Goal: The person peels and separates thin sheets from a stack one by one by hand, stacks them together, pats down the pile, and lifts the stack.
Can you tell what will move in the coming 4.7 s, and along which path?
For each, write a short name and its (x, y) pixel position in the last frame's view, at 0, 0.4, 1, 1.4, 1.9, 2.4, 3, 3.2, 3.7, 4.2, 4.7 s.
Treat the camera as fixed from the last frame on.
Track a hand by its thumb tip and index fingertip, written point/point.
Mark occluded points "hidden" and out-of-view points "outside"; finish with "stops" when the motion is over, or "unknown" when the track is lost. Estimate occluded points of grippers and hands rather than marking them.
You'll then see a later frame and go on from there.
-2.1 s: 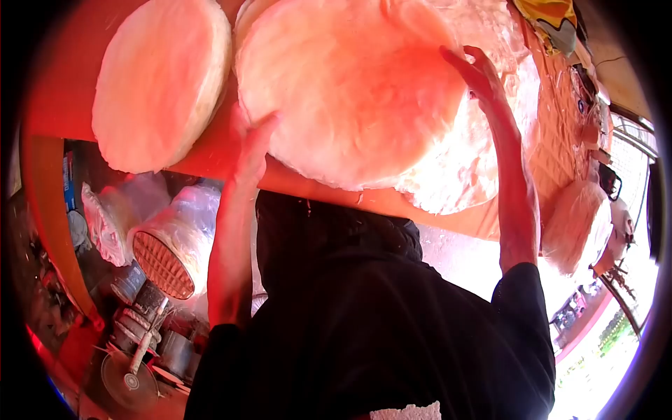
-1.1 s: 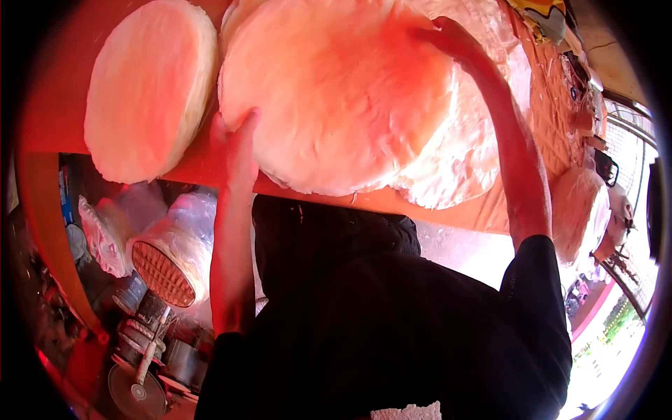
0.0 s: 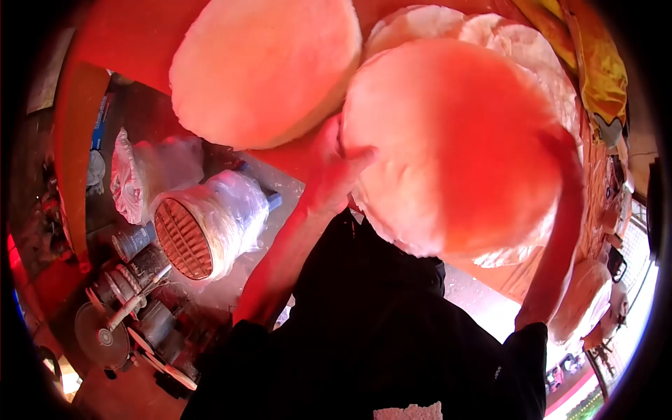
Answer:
stack of thin round pastry sheets: (452, 147) (289, 59) (264, 64) (259, 62) (269, 56) stops
bundle of thin round pastry sheets: hidden (487, 148) (487, 148) (518, 143) (547, 155) (542, 172) (559, 176) (544, 162) (586, 172) (598, 190) (524, 172)
left hand: (373, 148)/(361, 109) (163, 76)/(169, 59) (170, 91)/(168, 85) (176, 96)/(183, 88) (374, 152)/(376, 139) (481, 162)/(490, 165) (470, 165)/(478, 162) (465, 168)/(472, 164) (457, 161)/(459, 155) (458, 160)/(463, 153) (462, 168)/(462, 161)
right hand: (542, 131)/(535, 122) (407, 9)/(401, 8) (343, 42)/(366, 33) (494, 212)/(515, 190) (547, 204)/(548, 197) (503, 210)/(504, 208) (533, 217)/(532, 211) (522, 204)/(520, 203) (588, 199)/(594, 188) (579, 209)/(579, 207) (476, 230)/(491, 202)

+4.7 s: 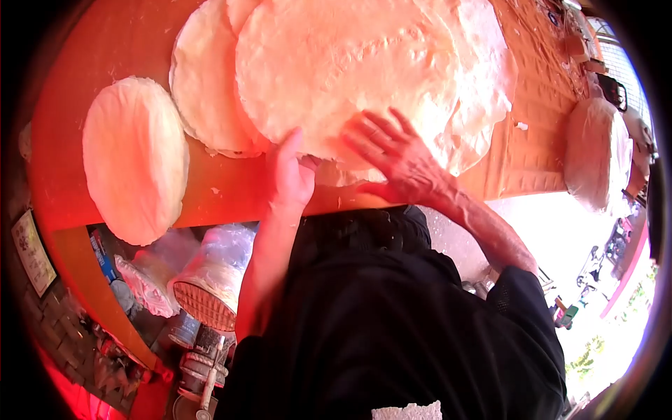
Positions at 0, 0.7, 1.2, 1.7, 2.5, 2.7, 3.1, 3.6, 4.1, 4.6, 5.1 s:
bundle of thin round pastry sheets: (346, 73) (442, 32) (446, 61) (461, 37) (320, 108) (320, 57) (410, 14) (328, 77) (329, 84) (322, 90) (324, 68)
left hand: (293, 126)/(303, 114) (395, 116)/(400, 111) (414, 108)/(415, 100) (296, 171)/(299, 162) (290, 163)/(314, 150) (290, 159)/(310, 147) (279, 164)/(285, 155) (298, 159)/(303, 146) (283, 144)/(295, 129) (293, 139)/(292, 121) (307, 140)/(324, 123)
right hand: (365, 169)/(351, 131) (472, 76)/(463, 72) (450, 119)/(453, 94) (480, 79)/(476, 84) (352, 166)/(345, 148) (394, 101)/(390, 94) (402, 66)/(395, 60) (370, 132)/(365, 130) (349, 134)/(346, 131) (319, 149)/(334, 129) (401, 93)/(407, 93)

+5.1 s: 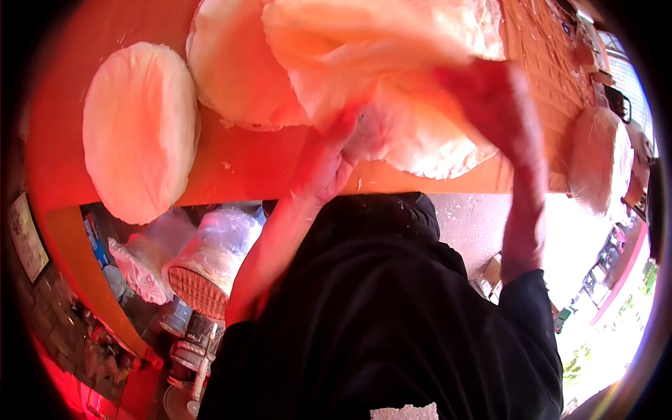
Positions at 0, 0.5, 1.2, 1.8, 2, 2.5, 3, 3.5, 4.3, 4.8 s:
bundle of thin round pastry sheets: (383, 37) (605, 55) (375, 73) outside outside outside outside outside (573, 12) (364, 44)
left hand: (345, 110)/(360, 98) (317, 123)/(328, 114) (306, 130)/(345, 124) (311, 50)/(322, 43) (334, 26)/(342, 23) (348, 11)/(351, 6) (349, 3)/outside outside (314, 106)/(322, 102) (310, 129)/(334, 126)

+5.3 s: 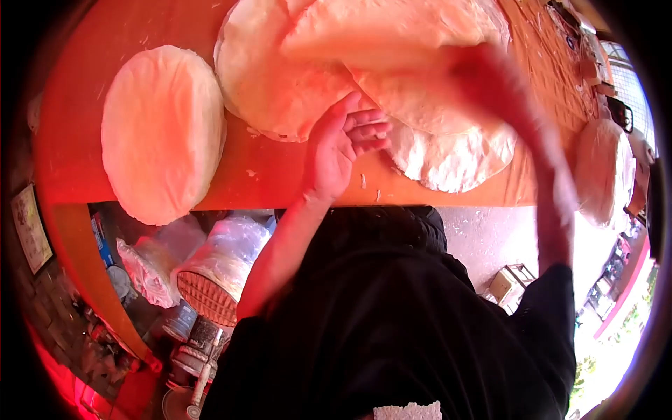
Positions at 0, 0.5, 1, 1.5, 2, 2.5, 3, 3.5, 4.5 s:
bundle of thin round pastry sheets: (394, 29) (403, 6) (386, 8) (381, 6) outside (514, 23) (388, 52) (375, 71) (371, 86)
left hand: (335, 111)/(363, 106) (334, 62)/(337, 55) (345, 47)/(349, 49) (346, 44)/(361, 44) (376, 121)/(365, 90) (341, 143)/(336, 126) (307, 143)/(337, 121) (321, 135)/(331, 121) (301, 137)/(323, 122)
right hand: (458, 69)/(454, 63) (437, 40)/(425, 36) (397, 42)/(393, 36) (385, 44)/(381, 31) (497, 14)/outside unknown

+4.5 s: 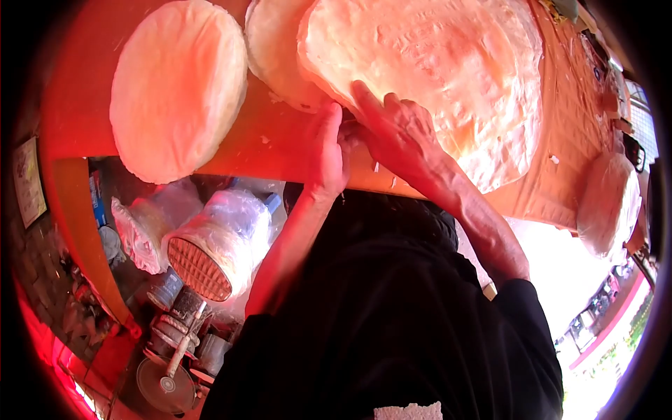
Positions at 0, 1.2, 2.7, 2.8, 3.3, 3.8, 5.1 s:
bundle of thin round pastry sheets: (410, 68) (383, 65) (390, 82) (384, 77) (381, 66) (148, 102) (169, 100)
left hand: (329, 106)/(353, 96) (298, 76)/(291, 66) (308, 117)/(301, 102) (302, 112)/(297, 99) (267, 107)/(255, 77) (111, 154)/(109, 142) (124, 157)/(135, 144)
right hand: (370, 132)/(362, 92) (478, 45)/(474, 36) (492, 56)/(473, 61) (480, 58)/(467, 60) (504, 35)/(498, 23) (194, 35)/(198, 40) (239, 11)/(216, 15)

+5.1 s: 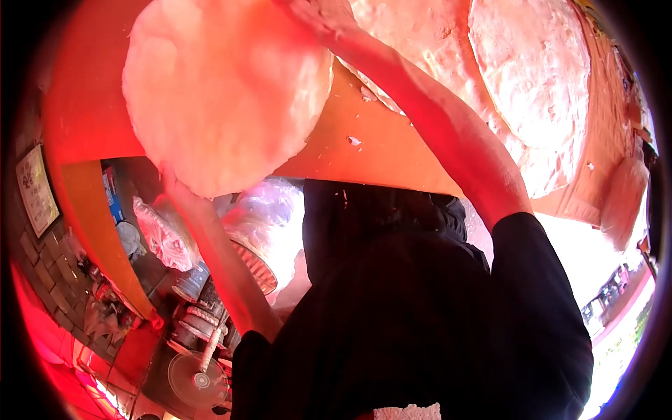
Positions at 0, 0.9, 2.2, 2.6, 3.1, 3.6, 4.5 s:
bundle of thin round pastry sheets: (226, 89) (225, 72) stops
thin round pastry sheets: (527, 65) (527, 65) (539, 74) (550, 54) (637, 133) hidden (510, 63)
thin round pastry sheet: hidden hidden hidden (519, 90) (533, 85) (531, 80) hidden
left hand: (163, 163)/(173, 144) (300, 191)/(303, 186) (549, 114)/(537, 91) (506, 96)/(497, 83) (484, 91)/(478, 81) (477, 88)/(474, 82) (499, 94)/(496, 89)
right hand: outside (525, 139)/(534, 114) (566, 132)/(567, 129) (606, 113)/(604, 109) unknown

